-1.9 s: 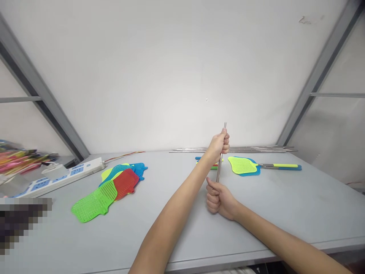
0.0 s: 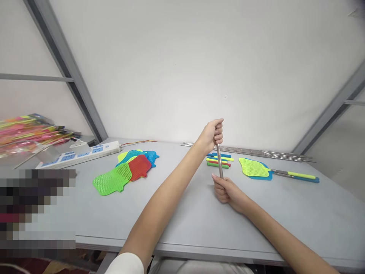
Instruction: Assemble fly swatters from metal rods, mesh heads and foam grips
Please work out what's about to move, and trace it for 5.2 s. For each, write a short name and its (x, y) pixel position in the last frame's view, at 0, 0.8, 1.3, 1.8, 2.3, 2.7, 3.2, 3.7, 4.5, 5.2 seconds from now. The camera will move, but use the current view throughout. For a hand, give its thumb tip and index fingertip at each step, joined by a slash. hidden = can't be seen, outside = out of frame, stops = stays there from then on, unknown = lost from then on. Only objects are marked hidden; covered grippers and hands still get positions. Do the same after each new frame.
metal rod shaft: (220, 158) (206, 145) (205, 145) (204, 146) (204, 146) (205, 147) (193, 142) (188, 144) (191, 148) (193, 151)
left hand: (226, 119)/(219, 127) (223, 112)/(211, 121) (216, 111)/(209, 122) (216, 116)/(206, 125) (215, 118)/(204, 126) (217, 118)/(207, 126) (193, 108)/(188, 118) (179, 109)/(177, 119) (181, 121)/(180, 125) (185, 125)/(184, 129)
right hand: (215, 176)/(225, 187) (195, 163)/(206, 169) (196, 161)/(205, 169) (196, 160)/(205, 169) (196, 160)/(205, 169) (196, 160)/(205, 169) (194, 163)/(200, 170) (197, 160)/(200, 170) (198, 159)/(202, 170) (200, 159)/(203, 170)

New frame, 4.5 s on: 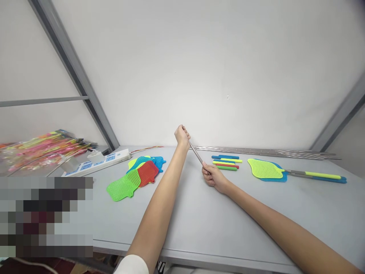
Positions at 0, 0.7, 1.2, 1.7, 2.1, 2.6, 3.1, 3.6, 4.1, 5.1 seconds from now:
metal rod shaft: (195, 151) (198, 154) (199, 155) (199, 155) (195, 158) (195, 159) (200, 158) (201, 157) (204, 159) (202, 161)
left hand: (184, 125)/(183, 130) (188, 129)/(187, 133) (192, 130)/(191, 134) (190, 132)/(189, 135) (187, 138)/(185, 141) unknown

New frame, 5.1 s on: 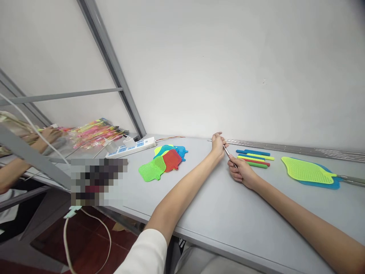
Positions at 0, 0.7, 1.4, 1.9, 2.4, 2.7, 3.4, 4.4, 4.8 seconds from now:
green mesh swatter head: (152, 169) (152, 169) (152, 169) (152, 169) (152, 169) (152, 169) (152, 169) (154, 162) (203, 150)
right hand: (230, 155)/(233, 165) (230, 155)/(233, 165) (229, 155)/(232, 166) (227, 154)/(230, 164) (227, 155)/(229, 165) (227, 156)/(229, 166) (228, 156)/(226, 167) (227, 155)/(225, 167) (238, 160)/(233, 167)

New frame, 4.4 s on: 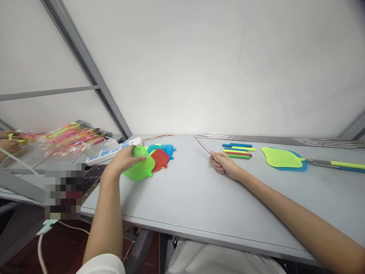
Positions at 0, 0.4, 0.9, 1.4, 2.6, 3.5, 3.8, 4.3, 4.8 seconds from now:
metal rod shaft: (206, 149) (215, 150) (232, 149) (238, 152) (242, 149) (238, 154) (237, 154) (237, 155) (239, 157)
green mesh swatter head: (139, 164) (185, 147) (194, 160) (195, 161) (200, 160) (197, 162) (197, 161) (197, 161) (200, 162)
left hand: (148, 155)/(142, 151) (184, 140)/(185, 140) (190, 149)/(191, 149) (187, 148)/(188, 149) (187, 148)/(190, 148) (185, 149)/(190, 147) (184, 149)/(188, 147) (185, 148)/(188, 148) (197, 153)/(197, 151)
right hand: (213, 150)/(212, 162) (222, 154)/(219, 161) (245, 155)/(241, 153) (256, 150)/(259, 156) (260, 148)/(262, 153) (257, 152)/(263, 157) stops

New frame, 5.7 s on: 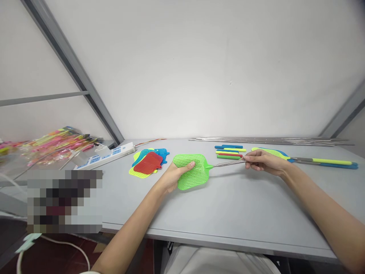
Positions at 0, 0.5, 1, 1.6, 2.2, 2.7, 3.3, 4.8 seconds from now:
metal rod shaft: (230, 163) (228, 164) (228, 164) (227, 163) (227, 165) (225, 167) (215, 177) (216, 174)
green mesh swatter head: (192, 171) (189, 170) (189, 169) (189, 171) (189, 170) (186, 168) (173, 186) (169, 187)
green foam grip: (229, 157) (229, 157) (229, 157) (229, 157) (229, 157) (229, 157) (229, 157) (232, 170)
left hand: (194, 164)/(198, 161) (194, 164)/(195, 160) (196, 164)/(196, 161) (191, 161)/(195, 160) (189, 161)/(190, 160) (188, 158)/(186, 157) (211, 187)/(213, 180) (205, 182)/(206, 182)
right hand: (246, 159)/(245, 164) (241, 161)/(244, 168) (242, 160)/(245, 165) (242, 157)/(245, 163) (244, 163)/(245, 171) (240, 164)/(247, 172) (231, 172)/(229, 182) (238, 168)/(236, 168)

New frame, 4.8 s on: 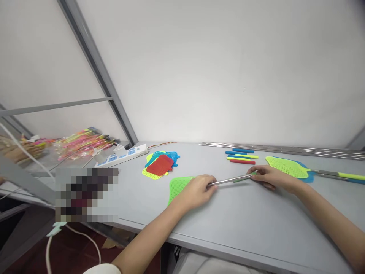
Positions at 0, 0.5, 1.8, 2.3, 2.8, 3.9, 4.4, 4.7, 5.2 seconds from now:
metal rod shaft: (228, 180) (227, 175) (225, 174) (226, 172) (225, 182) (229, 183) (226, 183) stops
green mesh swatter head: (181, 190) (182, 187) (180, 187) (180, 186) (180, 189) (186, 182) (183, 184) stops
green foam grip: (244, 178) (256, 152) (253, 162) (255, 162) (245, 178) (248, 185) (246, 184) stops
left hand: (216, 187)/(217, 188) (216, 182)/(217, 184) (214, 181)/(214, 184) (214, 180)/(216, 183) (218, 186)/(219, 189) (228, 187)/(221, 187) stops
right hand: (251, 176)/(249, 176) (266, 156)/(262, 156) (261, 155)/(258, 159) (264, 160)/(261, 161) (251, 177)/(244, 179) (250, 185)/(255, 195) (246, 183)/(244, 193) stops

